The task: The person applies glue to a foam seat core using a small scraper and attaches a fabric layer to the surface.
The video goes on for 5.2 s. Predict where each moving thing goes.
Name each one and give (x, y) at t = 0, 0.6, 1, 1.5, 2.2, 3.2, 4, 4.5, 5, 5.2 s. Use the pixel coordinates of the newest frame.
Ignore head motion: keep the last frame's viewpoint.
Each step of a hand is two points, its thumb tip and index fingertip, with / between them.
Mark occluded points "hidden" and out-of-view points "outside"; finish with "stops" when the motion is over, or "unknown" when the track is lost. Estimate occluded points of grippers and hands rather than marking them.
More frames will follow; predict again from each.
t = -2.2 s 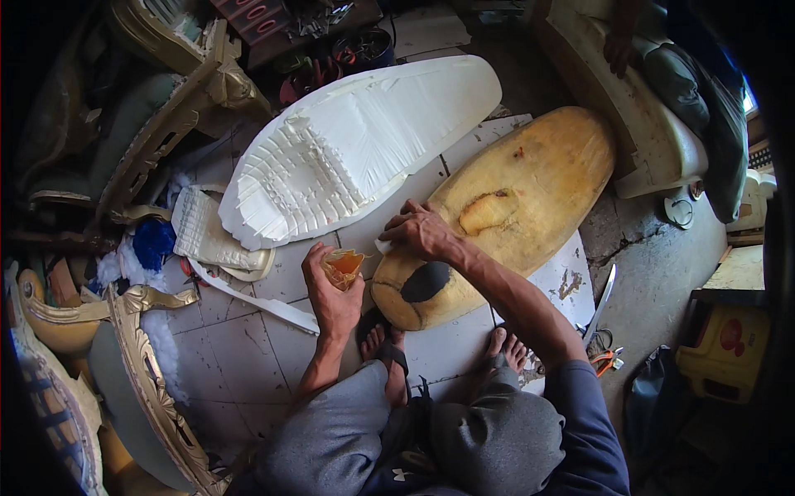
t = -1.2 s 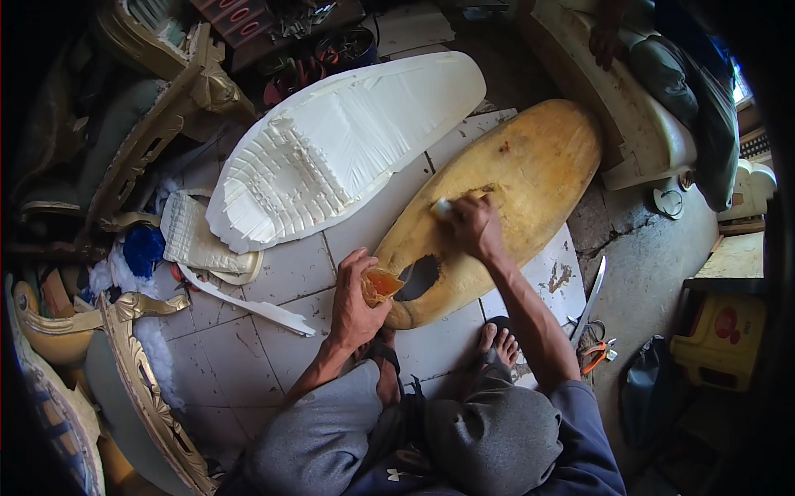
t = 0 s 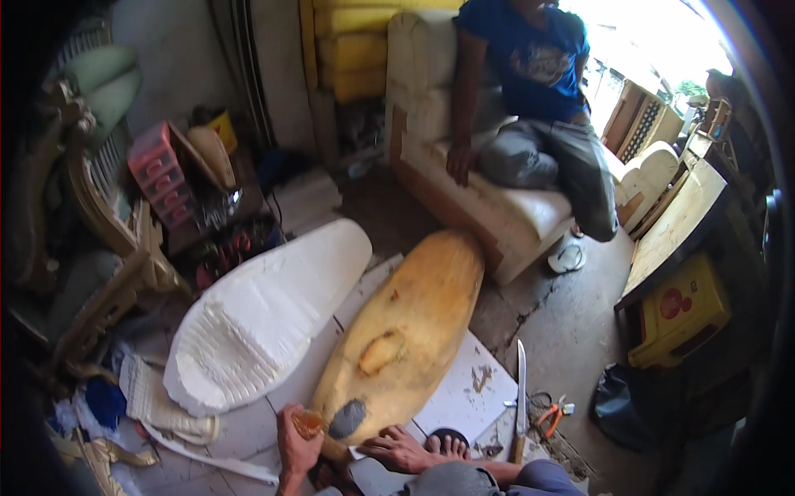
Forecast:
small plastic cup of amber glue: (307, 424) (324, 418) (367, 407) (363, 403) (351, 413) (313, 411) (342, 401) (348, 396) (347, 394) (354, 382)
small white glue scraper: (358, 453) (451, 371) (448, 365) (445, 357) (455, 326) (368, 376) (453, 270) (440, 303) (421, 335) (394, 374)
left hand: (320, 434)/(298, 410) (340, 433)/(313, 396) (380, 422)/(362, 389) (376, 421)/(365, 387) (366, 427)/(353, 393) (333, 421)/(311, 388) (359, 415)/(342, 380) (363, 409)/(350, 374) (362, 400)/(346, 367) (355, 389)/(349, 358)
right hand: (379, 455)/(357, 450) (453, 380)/(450, 372) (475, 325)/(471, 315) (450, 370)/(447, 358) (462, 334)/(461, 323) (382, 374)/(375, 370) (463, 272)/(457, 265) (450, 312)/(445, 303) (430, 332)/(428, 328) (404, 377)/(401, 373)

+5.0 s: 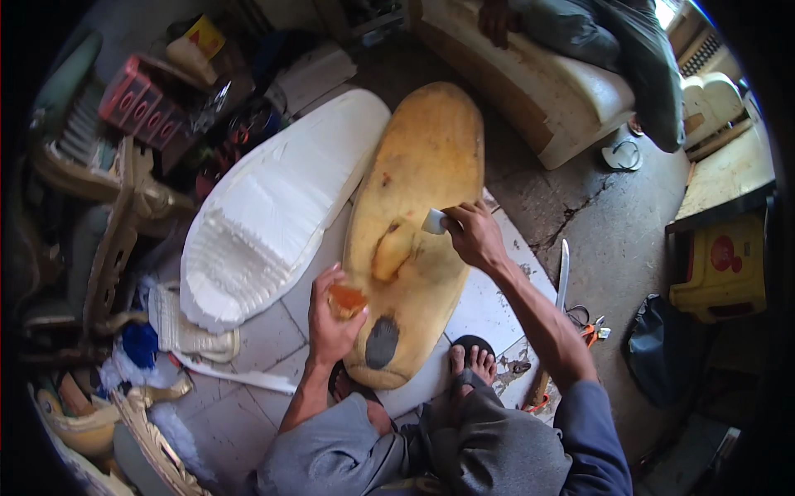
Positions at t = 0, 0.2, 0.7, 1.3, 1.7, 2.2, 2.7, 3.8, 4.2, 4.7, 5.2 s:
small plastic cup of amber glue: (345, 301) (350, 288) (343, 301) (349, 297) (332, 292) (315, 306) (317, 302) (343, 331) (381, 321) (392, 290) (390, 293)
small white glue scraper: (435, 222) (402, 272) (378, 287) (383, 283) (430, 204) (470, 197) (462, 290) (482, 216) (455, 289) (421, 283) (422, 285)
left hand: (364, 307)/(342, 269) (354, 295)/(339, 261) (342, 306)/(347, 274) (352, 299)/(351, 271) (341, 301)/(321, 271) (326, 317)/(305, 285) (331, 315)/(308, 280) (363, 343)/(340, 306) (392, 332)/(381, 296) (383, 302)/(400, 270) (387, 302)/(394, 272)
right hand: (446, 218)/(444, 213) (413, 277)/(411, 270) (383, 293)/(381, 293) (390, 290)/(386, 284) (439, 205)/(428, 208) (482, 200)/(471, 192) (472, 299)/(467, 284) (488, 230)/(490, 219) (459, 303)/(465, 289) (423, 297)/(423, 284) (425, 299)/(424, 283)

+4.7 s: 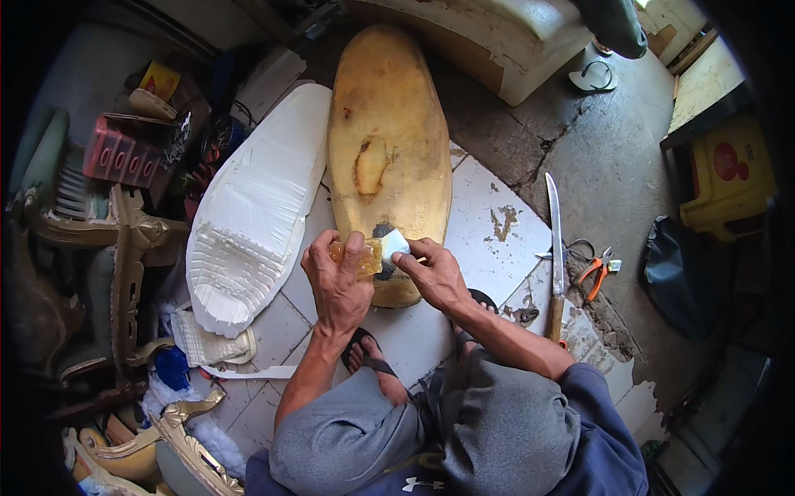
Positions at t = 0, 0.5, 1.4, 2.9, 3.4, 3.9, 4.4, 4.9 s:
small plastic cup of amber glue: (360, 255) (362, 259) (346, 267) (346, 281) (350, 278) (354, 278) (366, 276) (367, 273)
small white glue scraper: (394, 244) (394, 246) (439, 190) (430, 299) (450, 243) (461, 202) (455, 260) (404, 259)
left hand: (358, 270)/(360, 234) (364, 269)/(357, 238) (358, 276)/(334, 249) (367, 293)/(342, 260) (371, 292)/(349, 258) (373, 291)/(350, 257) (387, 291)/(365, 255) (367, 280)/(358, 252)
right hand: (396, 257)/(399, 245) (397, 258)/(398, 243) (445, 200)/(441, 182) (451, 302)/(438, 290) (459, 254)/(457, 239) (471, 212)/(469, 199) (469, 267)/(465, 253) (409, 266)/(409, 249)

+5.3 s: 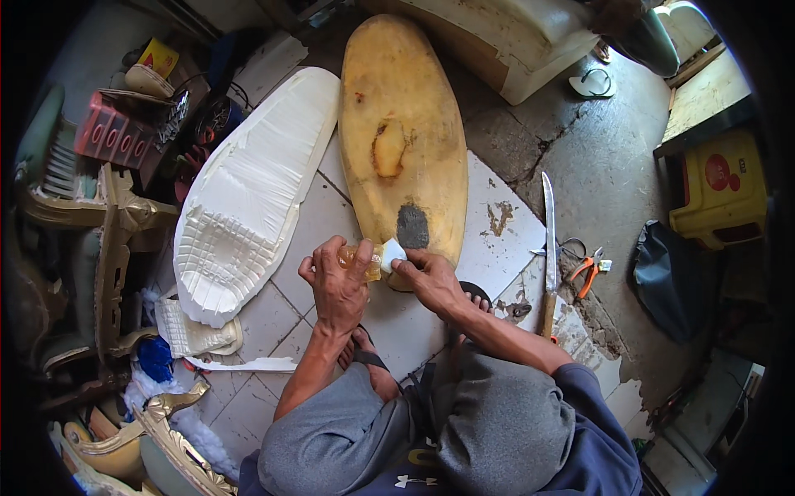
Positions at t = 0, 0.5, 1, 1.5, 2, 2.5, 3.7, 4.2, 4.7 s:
small plastic cup of amber glue: (363, 260) (365, 261) (372, 257) (358, 280) (362, 276) (359, 274) (372, 276) stops
small white glue scraper: (393, 254) (395, 253) (392, 256) (395, 254) (420, 301) (437, 273) (406, 271) (396, 270) (399, 270)
left hand: (356, 275)/(367, 244) (362, 272)/(367, 244) (374, 269)/(366, 233) (378, 291)/(358, 263) (379, 282)/(364, 259) (380, 284)/(363, 256) (368, 284)/(369, 258) (366, 292)/(369, 267) (368, 294)/(373, 268)
right hand: (395, 262)/(396, 256) (399, 260)/(396, 252) (403, 266)/(401, 251) (415, 259)/(392, 248) (448, 307)/(421, 299) (456, 293)/(438, 281) (416, 272)/(414, 268) (403, 273)/(404, 265) (406, 273)/(407, 266)

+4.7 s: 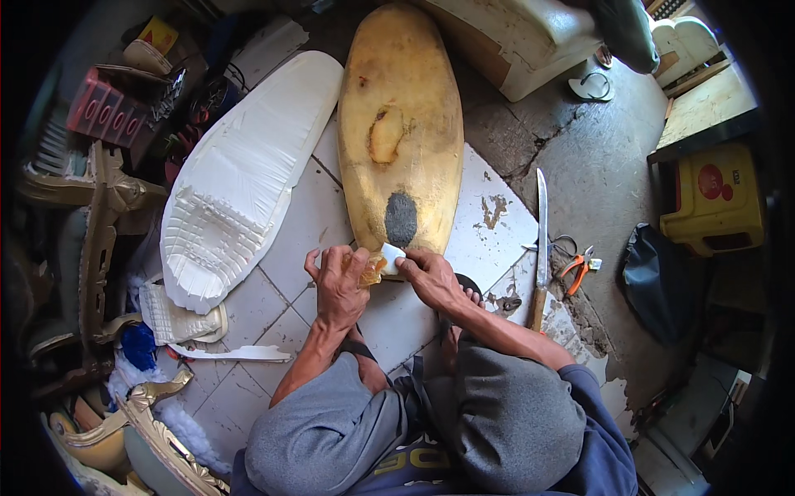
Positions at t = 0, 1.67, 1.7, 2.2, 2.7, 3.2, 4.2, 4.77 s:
small plastic cup of amber glue: (369, 268) (358, 273) (356, 269) (348, 274) (346, 277) (349, 274) (343, 268) (336, 269)
small white glue scraper: (391, 259) (405, 272) (405, 260) (374, 259) (365, 271) (346, 212) (410, 161) (393, 209)
left hand: (359, 283)/(366, 256) (376, 284)/(353, 251) (376, 284)/(353, 251) (365, 287)/(343, 261) (358, 289)/(335, 262) (363, 288)/(339, 261) (360, 279)/(337, 253) (354, 279)/(330, 251)
right hand: (399, 262)/(400, 256) (416, 260)/(417, 252) (412, 263)/(413, 256) (395, 256)/(378, 250) (383, 263)/(368, 259) (359, 219)/(355, 215) (423, 162)/(413, 152) (409, 214)/(399, 204)

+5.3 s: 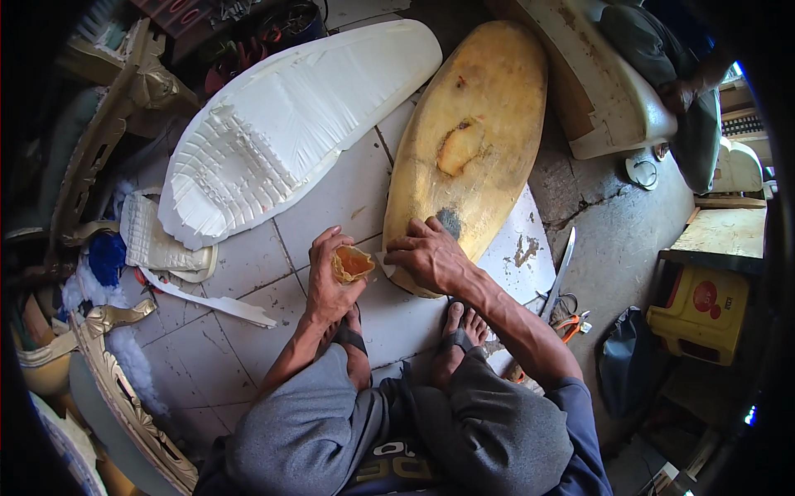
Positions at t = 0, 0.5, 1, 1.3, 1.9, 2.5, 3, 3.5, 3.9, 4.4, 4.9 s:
small plastic cup of amber glue: (352, 263) (361, 264) (369, 267) (368, 265) (348, 259) (353, 262) (342, 262) (312, 234) stops
small white glue scraper: (386, 262) (397, 252) (400, 268) (416, 246) (446, 176) (443, 153) (394, 163) (455, 243) (498, 235) (470, 243) (471, 244)
left hand: (359, 276)/(347, 240) (372, 277)/(360, 235) (374, 280)/(368, 236) (371, 280)/(367, 236) (361, 271)/(345, 230) (366, 277)/(350, 235) (360, 275)/(341, 236) (333, 239)/(296, 224) (362, 268)/(349, 256) (396, 228)/(396, 237) (393, 223)/(393, 220)
right hand: (403, 269)/(390, 258) (411, 251)/(411, 237) (413, 263)/(407, 249) (432, 242)/(418, 231) (458, 177)/(452, 161) (454, 157)/(443, 145) (409, 173)/(395, 167) (468, 250)/(461, 231) (509, 244)/(507, 229) (480, 247)/(477, 232) (483, 250)/(480, 235)

